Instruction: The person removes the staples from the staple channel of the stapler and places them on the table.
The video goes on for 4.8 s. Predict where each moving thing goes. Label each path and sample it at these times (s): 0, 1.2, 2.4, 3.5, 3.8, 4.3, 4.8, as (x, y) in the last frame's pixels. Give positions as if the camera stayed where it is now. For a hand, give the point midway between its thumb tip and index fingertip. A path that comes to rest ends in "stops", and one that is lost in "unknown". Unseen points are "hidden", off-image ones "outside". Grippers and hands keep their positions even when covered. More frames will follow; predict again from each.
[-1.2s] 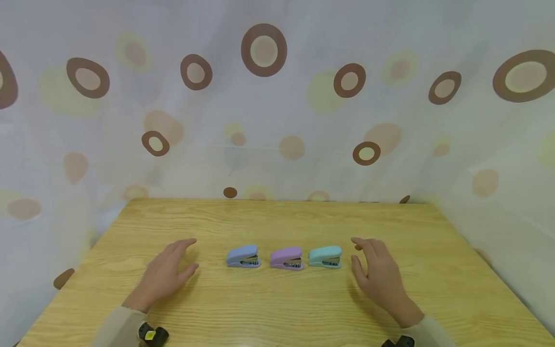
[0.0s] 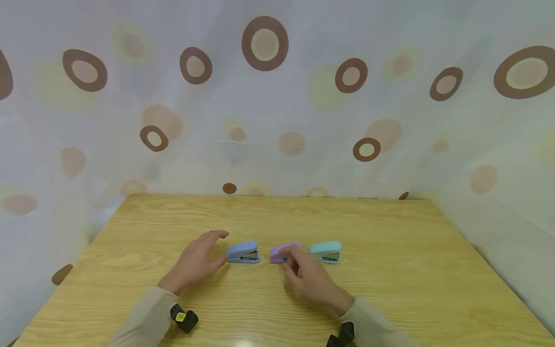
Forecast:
blue stapler: (244, 253) (248, 253) (250, 254) (236, 258) (230, 259) (227, 259) (225, 258)
left hand: (237, 241) (261, 245) (256, 246) (233, 244) (224, 247) (219, 251) (221, 252)
right hand: (288, 256) (265, 253) (265, 255) (262, 256) stops

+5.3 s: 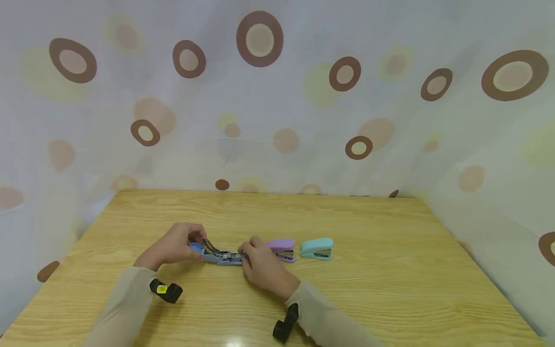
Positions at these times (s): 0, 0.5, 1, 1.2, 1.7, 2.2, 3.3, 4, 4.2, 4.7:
right hand: (248, 252) (245, 257) (245, 258) (245, 258) (244, 257) (243, 257) (246, 251) (250, 259) (256, 262) (272, 277)

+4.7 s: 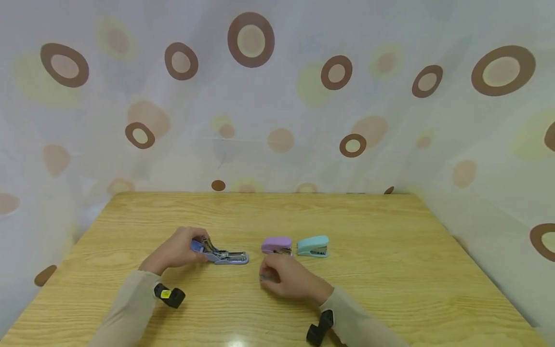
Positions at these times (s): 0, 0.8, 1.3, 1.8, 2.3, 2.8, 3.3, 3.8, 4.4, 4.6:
blue stapler: (219, 256) (217, 256) (220, 255) (220, 254) (203, 249) stops
silver strip of staples: (266, 278) (271, 296) stops
left hand: (219, 249) (218, 250) (219, 250) (225, 245) (235, 234) (251, 246) (272, 243) (292, 243) stops
right hand: (269, 275) (275, 294) (273, 289) (289, 255) (299, 244) (298, 239) (291, 246) stops

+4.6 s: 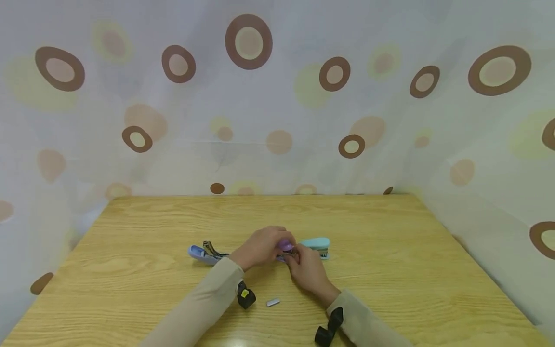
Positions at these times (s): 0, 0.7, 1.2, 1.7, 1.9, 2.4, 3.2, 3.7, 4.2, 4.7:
purple stapler: (285, 250) (273, 251) (266, 251) (271, 252) (276, 253) stops
left hand: (293, 244) (275, 234) (264, 237) (274, 245) (280, 250) (283, 253) (280, 255) stops

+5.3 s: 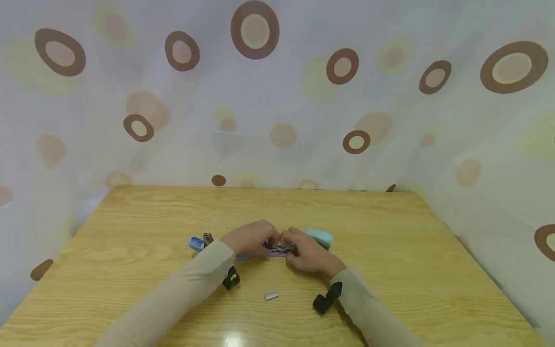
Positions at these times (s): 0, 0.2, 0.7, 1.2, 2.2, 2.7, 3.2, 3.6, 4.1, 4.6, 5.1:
purple stapler: (277, 251) (276, 250) (278, 250) (276, 251) (278, 249) (279, 250) (256, 244) stops
silver strip of staples: hidden hidden hidden (283, 247) (291, 286) (289, 291) stops
left hand: (278, 250) (278, 250) (279, 250) (278, 250) (281, 247) (280, 248) (287, 242) (303, 234) (322, 232) (329, 233) (333, 234)
right hand: (292, 247) (292, 246) (293, 240) (290, 245) (292, 275) (289, 283) (298, 263) (326, 236) (341, 225) (335, 235) (334, 241)

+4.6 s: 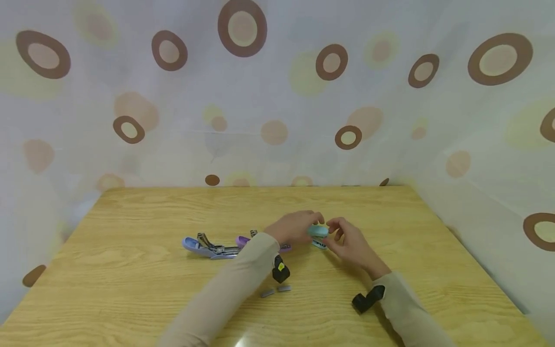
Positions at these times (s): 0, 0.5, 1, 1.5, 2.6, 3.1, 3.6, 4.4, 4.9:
mint green stapler: (318, 235) (321, 236) (322, 240) (322, 240) (314, 241) (307, 242) stops
left hand: (323, 229) (327, 230) (330, 230) (330, 231) (310, 228) (296, 232) stops
right hand: (329, 231) (329, 237) (330, 235) (330, 236) (330, 234) (329, 236) (327, 237) (325, 241) (327, 244)

